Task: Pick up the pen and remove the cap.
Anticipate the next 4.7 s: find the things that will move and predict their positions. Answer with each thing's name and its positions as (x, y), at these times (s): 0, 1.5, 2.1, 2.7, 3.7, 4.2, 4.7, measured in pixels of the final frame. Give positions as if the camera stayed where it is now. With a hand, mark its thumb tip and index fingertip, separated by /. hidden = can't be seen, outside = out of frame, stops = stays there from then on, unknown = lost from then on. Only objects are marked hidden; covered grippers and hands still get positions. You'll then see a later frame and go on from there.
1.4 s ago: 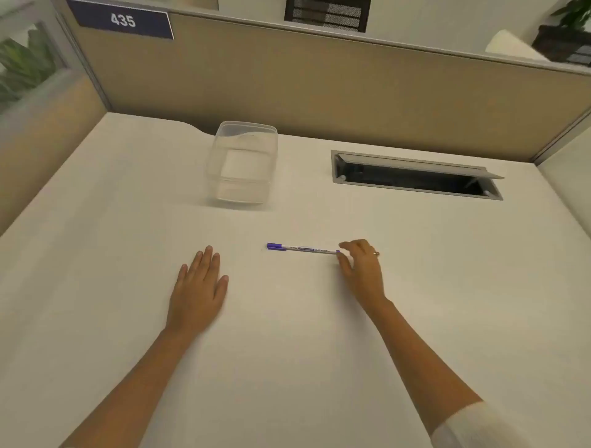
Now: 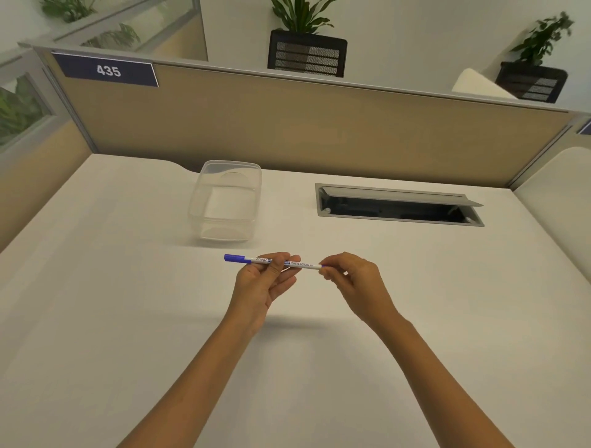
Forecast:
left hand: (281, 256)/(289, 256) (276, 253)/(285, 254) (278, 253)/(281, 257) (273, 252)/(281, 254) (279, 249)/(286, 248) (280, 248)/(290, 240) (275, 246)/(281, 246)
right hand: (324, 267)/(319, 268) (316, 265)/(318, 268) (314, 271)/(314, 285) (310, 267)/(315, 273) (318, 255)/(324, 278) (325, 246)/(328, 274) (322, 256)/(322, 259)

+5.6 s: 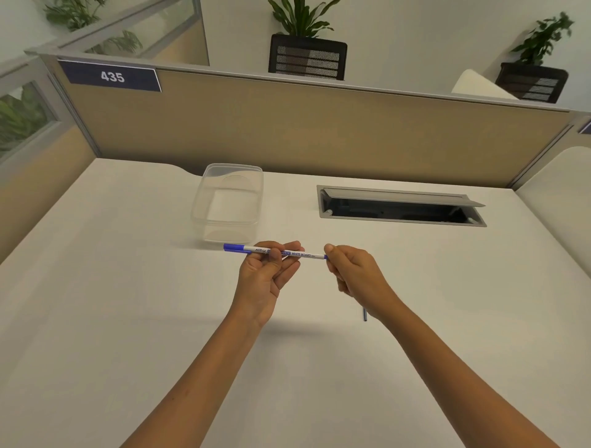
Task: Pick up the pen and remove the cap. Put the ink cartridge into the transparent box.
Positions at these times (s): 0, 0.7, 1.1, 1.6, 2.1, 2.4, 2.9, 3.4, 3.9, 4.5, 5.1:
white pen with blue cap: (275, 252) (274, 255) (275, 256) (273, 257) (261, 262) (247, 277) (248, 287) (269, 264) (283, 271) (286, 275) (265, 275)
small blue pen end cap: hidden (326, 259) (326, 260) (325, 260) (320, 265) (312, 274) stops
left hand: (278, 247)/(283, 245) (278, 250)/(282, 248) (279, 251)/(283, 250) (276, 252)/(281, 250) (265, 260)/(269, 256) (251, 275)/(257, 270) (252, 285)/(258, 280) (278, 270)/(278, 266) (285, 274)/(289, 275) (280, 280)/(284, 278) (269, 280)/(274, 278)
right hand: (326, 245)/(329, 273) (324, 249)/(324, 271) (329, 252)/(324, 264) (329, 257)/(327, 265) (331, 257)/(328, 273) (322, 276)/(317, 275) (322, 284)/(319, 275) (324, 289)/(326, 274) (325, 290)/(326, 276) stops

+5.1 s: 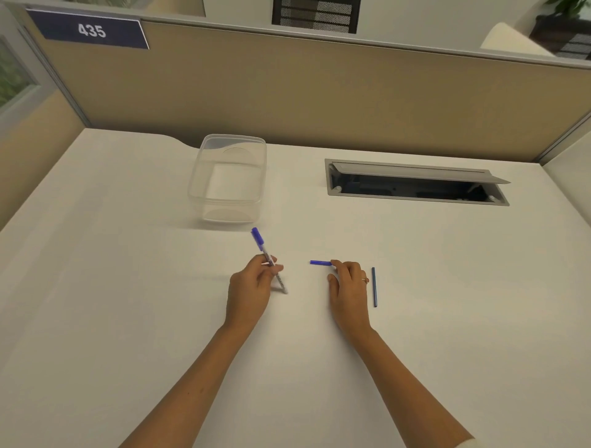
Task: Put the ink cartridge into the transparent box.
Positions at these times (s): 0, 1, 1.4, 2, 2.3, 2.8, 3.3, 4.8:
white pen with blue cap: (269, 260) (277, 256) (250, 228) (234, 265) (230, 266) (227, 266) (171, 242) (159, 239)
dark blue ink cartridge: hidden hidden (293, 269) (289, 277) (289, 277) (286, 278) (265, 193) (239, 181)
left hand: (273, 266)/(279, 264) (276, 263)/(280, 264) (261, 234)/(264, 232) (239, 263)/(244, 266) (237, 265)/(242, 267) (234, 265)/(238, 267) (179, 244)/(185, 241) (171, 240)/(174, 237)
right hand: (335, 278)/(334, 264) (335, 279)/(332, 267) (336, 280)/(333, 268) (337, 283)/(333, 270) (312, 279)/(307, 265) (299, 281)/(295, 280) (268, 204)/(267, 200) (271, 154)/(273, 163)

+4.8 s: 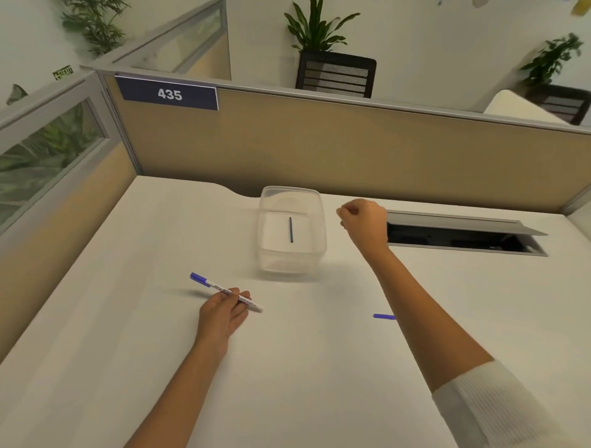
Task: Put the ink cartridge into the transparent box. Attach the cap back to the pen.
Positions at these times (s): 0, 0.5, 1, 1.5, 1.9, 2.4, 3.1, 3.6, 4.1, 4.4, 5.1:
white pen with blue cap: (226, 292) (306, 317) (325, 327) (327, 325) (341, 327) (344, 318) (353, 324) (328, 326) (327, 332) stops
small blue pen end cap: (385, 317) (385, 317) (385, 317) (385, 317) (385, 317) (385, 317) (385, 317) (385, 317) (390, 328) (381, 333) (379, 334)
dark blue ink cartridge: hidden hidden (441, 333) (432, 341) (411, 335) (413, 322) hidden hidden hidden hidden hidden
left hand: (238, 293)/(240, 290) (318, 317)/(319, 315) (336, 328)/(337, 325) (338, 328)/(341, 324) (350, 325)/(353, 322) (352, 316)/(357, 310) (361, 323)/(369, 317) (339, 326)/(340, 315) (338, 331)/(341, 325) stops
right hand: (343, 210)/(343, 218) (436, 328)/(442, 323) (449, 339)/(450, 350) (439, 337)/(443, 322) (422, 339)/(422, 333) (426, 324)/(424, 318) (405, 321)/(402, 311) (395, 326)/(393, 313) (390, 341)/(394, 336) (390, 340)/(384, 338) (390, 337)/(383, 335)

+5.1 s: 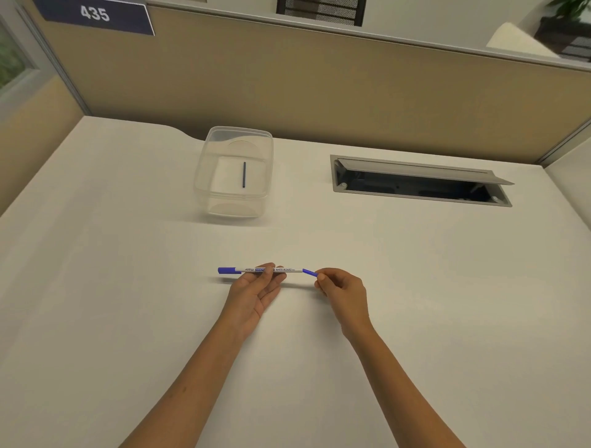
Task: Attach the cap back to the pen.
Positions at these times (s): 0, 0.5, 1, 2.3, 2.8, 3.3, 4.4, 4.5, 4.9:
white pen with blue cap: (260, 271) (265, 272) (276, 270) (275, 260) (276, 256) (276, 253) (281, 252) (285, 253) (300, 258)
small blue pen end cap: (311, 273) (312, 274) (325, 275) hidden (326, 263) hidden hidden hidden hidden
left hand: (270, 268)/(275, 265) (275, 272)/(278, 266) (286, 270)/(291, 266) (285, 260)/(291, 257) (286, 254)/(292, 252) (285, 251)/(291, 249) (292, 251)/(298, 248) (295, 253)/(301, 249) (270, 265)/(267, 255)
right hand: (322, 277)/(315, 274) (322, 266)/(311, 284) (325, 277)/(321, 278) (327, 262)/(322, 278) (327, 258)/(321, 276) (329, 259)/(327, 260) (332, 260)/(329, 259) (329, 264)/(329, 254) (343, 264)/(341, 260)

